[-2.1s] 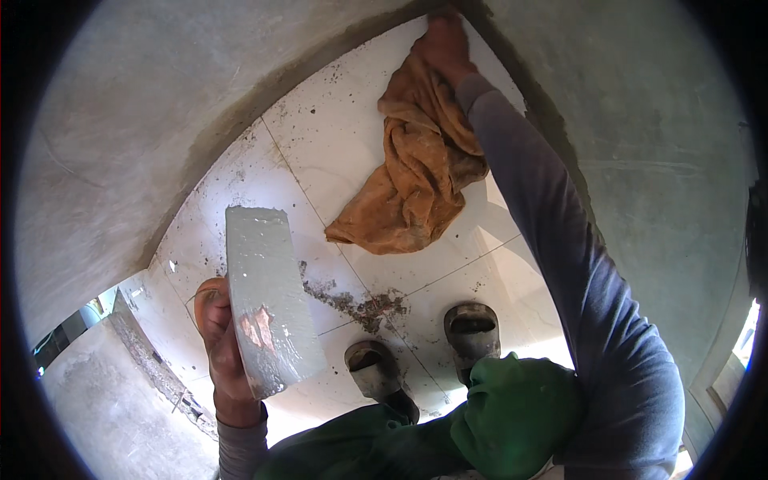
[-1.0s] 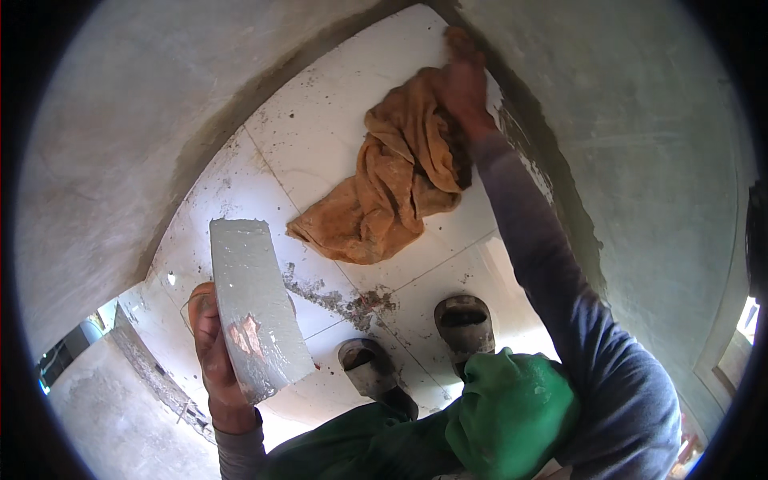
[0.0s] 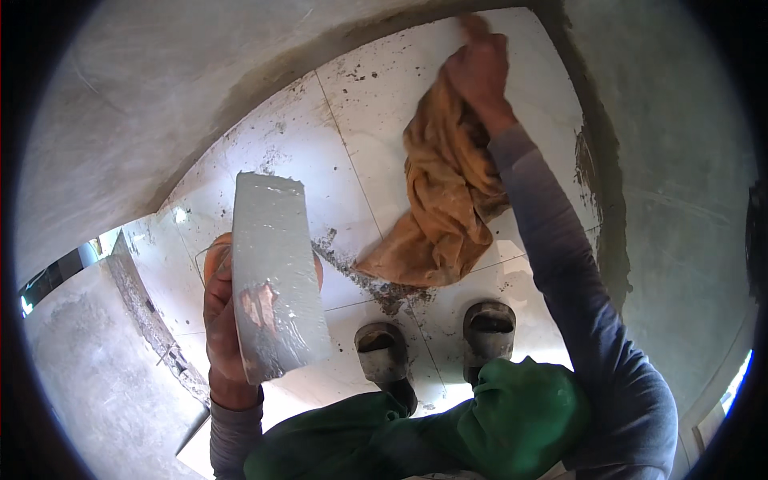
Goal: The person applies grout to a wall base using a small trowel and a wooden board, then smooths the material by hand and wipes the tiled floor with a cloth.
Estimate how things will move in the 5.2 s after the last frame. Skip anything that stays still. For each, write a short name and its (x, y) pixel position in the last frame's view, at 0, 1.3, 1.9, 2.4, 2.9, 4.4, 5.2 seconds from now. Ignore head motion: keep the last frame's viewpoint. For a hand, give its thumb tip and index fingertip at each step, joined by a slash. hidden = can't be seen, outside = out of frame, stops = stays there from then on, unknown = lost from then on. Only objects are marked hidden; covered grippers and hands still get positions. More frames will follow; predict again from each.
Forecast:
orange-brown cloth: (444, 186) (395, 202) (396, 242) (406, 213) (430, 175) (347, 207) (358, 220)
flat rectangular plastering board: (277, 276) (219, 284) (179, 285) (185, 274) (164, 322) (173, 299) (178, 281)
left hand: (243, 304)/(249, 250) (220, 312)/(199, 283) (182, 320)/(180, 280) (153, 318)/(156, 268) (157, 346)/(152, 314) (163, 312)/(166, 282) (168, 296)/(168, 261)
right hand: (455, 50)/(464, 27) (407, 93)/(396, 60) (360, 159)/(342, 137) (356, 128)/(336, 98) (402, 65)/(420, 53) (313, 110)/(300, 87) (316, 139)/(305, 120)

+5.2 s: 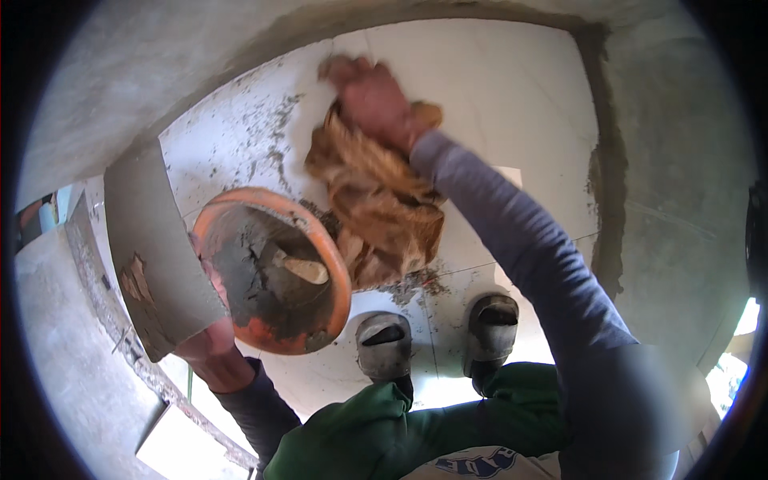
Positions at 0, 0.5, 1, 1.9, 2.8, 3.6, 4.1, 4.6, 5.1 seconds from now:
orange-brown cloth: (378, 198) (385, 223) stops
flat rectangular plastering board: (158, 252) (155, 262) (169, 249) (168, 252) (190, 232) (179, 241) (173, 250) (175, 253) (179, 254)
left hand: (143, 274)/(146, 221) (184, 271)/(157, 252) (213, 279)/(198, 240) (210, 286)/(171, 244) (169, 298)/(186, 233) (221, 262)/(197, 231) (212, 284)/(182, 245) (197, 304)/(184, 249) (217, 290)/(187, 248)
right hand: (342, 102)/(334, 79) (528, 33)/(540, 32) (358, 68)/(374, 72) (550, 83)/(568, 66) (549, 44)/(557, 33) (560, 45)/(564, 35) (561, 52)/(562, 35) (552, 44)/(547, 42) (537, 50)/(535, 40)

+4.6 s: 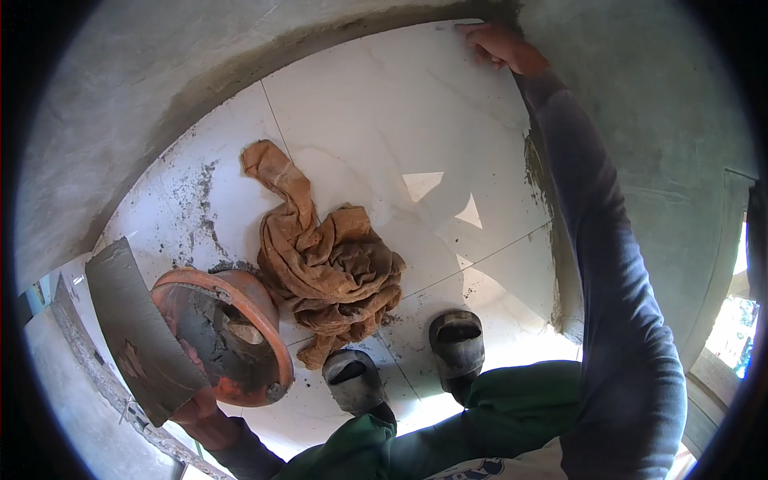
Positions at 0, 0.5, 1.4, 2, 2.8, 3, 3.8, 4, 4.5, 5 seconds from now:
flat rectangular plastering board: (138, 334) (143, 333) (149, 327) (131, 342) (139, 338) (131, 330) (128, 400) (129, 414) (128, 400) (127, 388)
small wooden-handled trowel: (241, 329) (241, 329) (241, 329) (241, 329) (241, 329) (241, 329) (221, 336) (215, 335) (199, 333) (184, 330)
left hand: (164, 374)/(144, 328) (179, 358)/(148, 326) (184, 374)/(162, 333) (138, 367)/(127, 320) (118, 363)/(116, 326) (111, 366)/(107, 330) (120, 421)/(106, 390) (126, 439)/(110, 409) unknown
right hand: (467, 36)/(463, 35) (450, 47)/(449, 37) (357, 59)/(391, 37) (369, 174)/(364, 152) (308, 223)/(301, 190) (298, 289)/(287, 227) (250, 347)/(237, 336) (234, 329)/(225, 324) (219, 322)/(215, 313) (231, 343)/(222, 333)

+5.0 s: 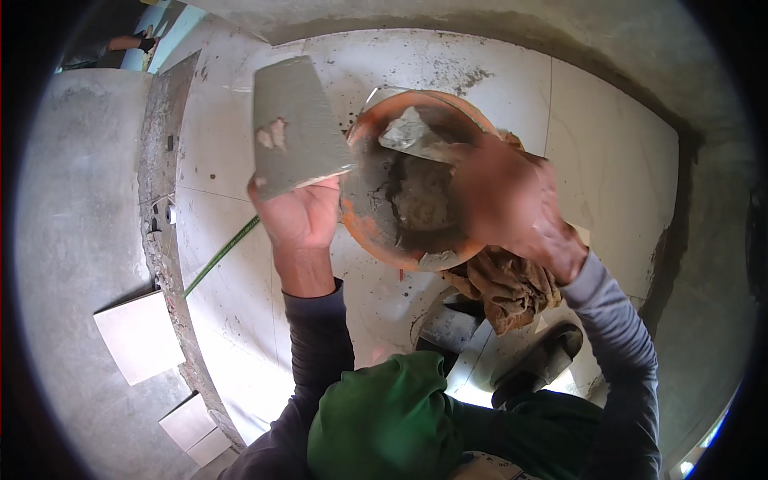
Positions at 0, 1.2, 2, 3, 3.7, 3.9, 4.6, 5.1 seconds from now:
flat rectangular plastering board: (298, 126) (444, 124) (694, 202) (683, 256) (668, 257) (670, 260) (654, 282) (663, 262)
small wooden-handled trowel: (426, 140) hidden hidden (636, 216) stops
left hand: (259, 145)/(277, 108) (378, 122)/(418, 101) (689, 187)/(695, 194) (681, 253)/(682, 234) (672, 253)/(670, 240) (670, 256)/(672, 237) (657, 273)/(655, 266) (666, 255)/(662, 247)
right hand: (467, 185)/(472, 171) (561, 221)/(559, 198) (636, 295)/(625, 292) (596, 298)/(611, 285) (591, 296)/(611, 282) (582, 294)/(601, 280) (594, 297)/(609, 284) (595, 296)/(612, 282)

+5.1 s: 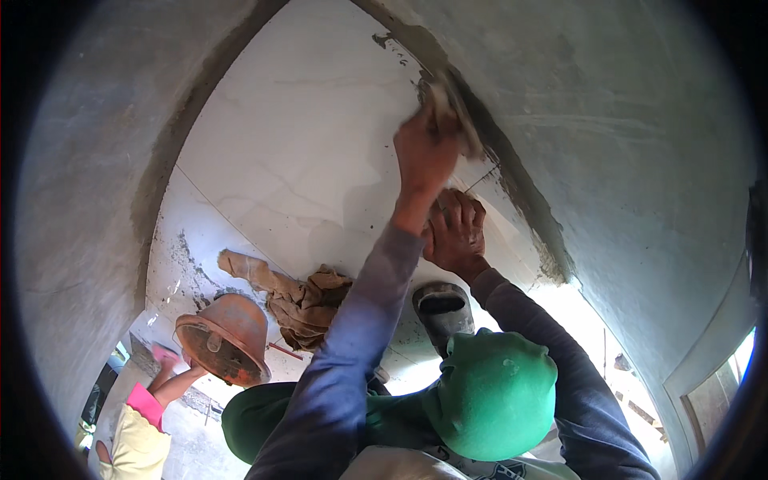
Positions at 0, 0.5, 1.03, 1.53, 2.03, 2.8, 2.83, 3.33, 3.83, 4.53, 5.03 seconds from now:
flat rectangular plastering board: (457, 114) (430, 93) (381, 26) (343, 13) (435, 87) (347, 18) (349, 18) (474, 141) (326, 26) (434, 102) (509, 196)
left hand: (446, 109)/(439, 100) (423, 93)/(422, 85) (377, 24)/(371, 22) (330, 1)/outside (421, 81)/(414, 68) (339, 10)/(339, 7) (344, 15)/(344, 10) (458, 139)/(454, 121) (316, 30)/(321, 18) (430, 100)/(424, 86) (504, 195)/(495, 171)
right hand: (429, 230)/(433, 196) (425, 230)/(428, 198) (424, 228)/(427, 195) (427, 228)/(429, 197) (427, 228)/(430, 196) (425, 228)/(427, 195) (425, 227)/(427, 194) (431, 228)/(432, 197) (487, 266)/(499, 240) stops

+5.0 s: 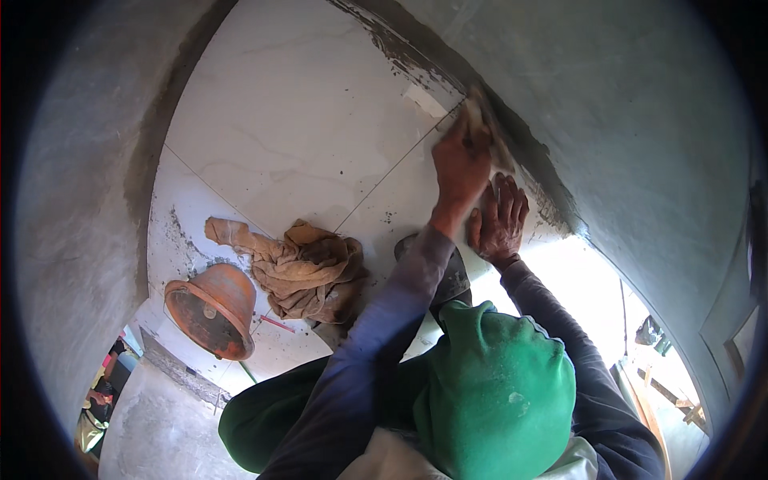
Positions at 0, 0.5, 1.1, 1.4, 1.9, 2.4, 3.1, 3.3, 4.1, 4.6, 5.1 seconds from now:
flat rectangular plastering board: (488, 130) (334, 13) (447, 79) (506, 143) (501, 185) (327, 20) outside outside outside (372, 72) (145, 265)
left hand: (482, 128)/(471, 106) (331, 15)/(327, 2) (438, 73)/(430, 54) (500, 139)/(486, 114) (496, 185)/(487, 160) (319, 17)/(315, 9) outside outside outside (359, 68)/(365, 50) (140, 281)/(136, 245)
right hand: (478, 213)/(488, 182) (474, 213)/(484, 181) (480, 214)/(490, 184) (512, 263)/(527, 239) (536, 278)/(558, 269) (393, 153)/(389, 116) (386, 148)/(384, 109) (381, 152)/(379, 113) (385, 150)/(382, 111) (388, 141)/(386, 110) (439, 225)/(435, 221)

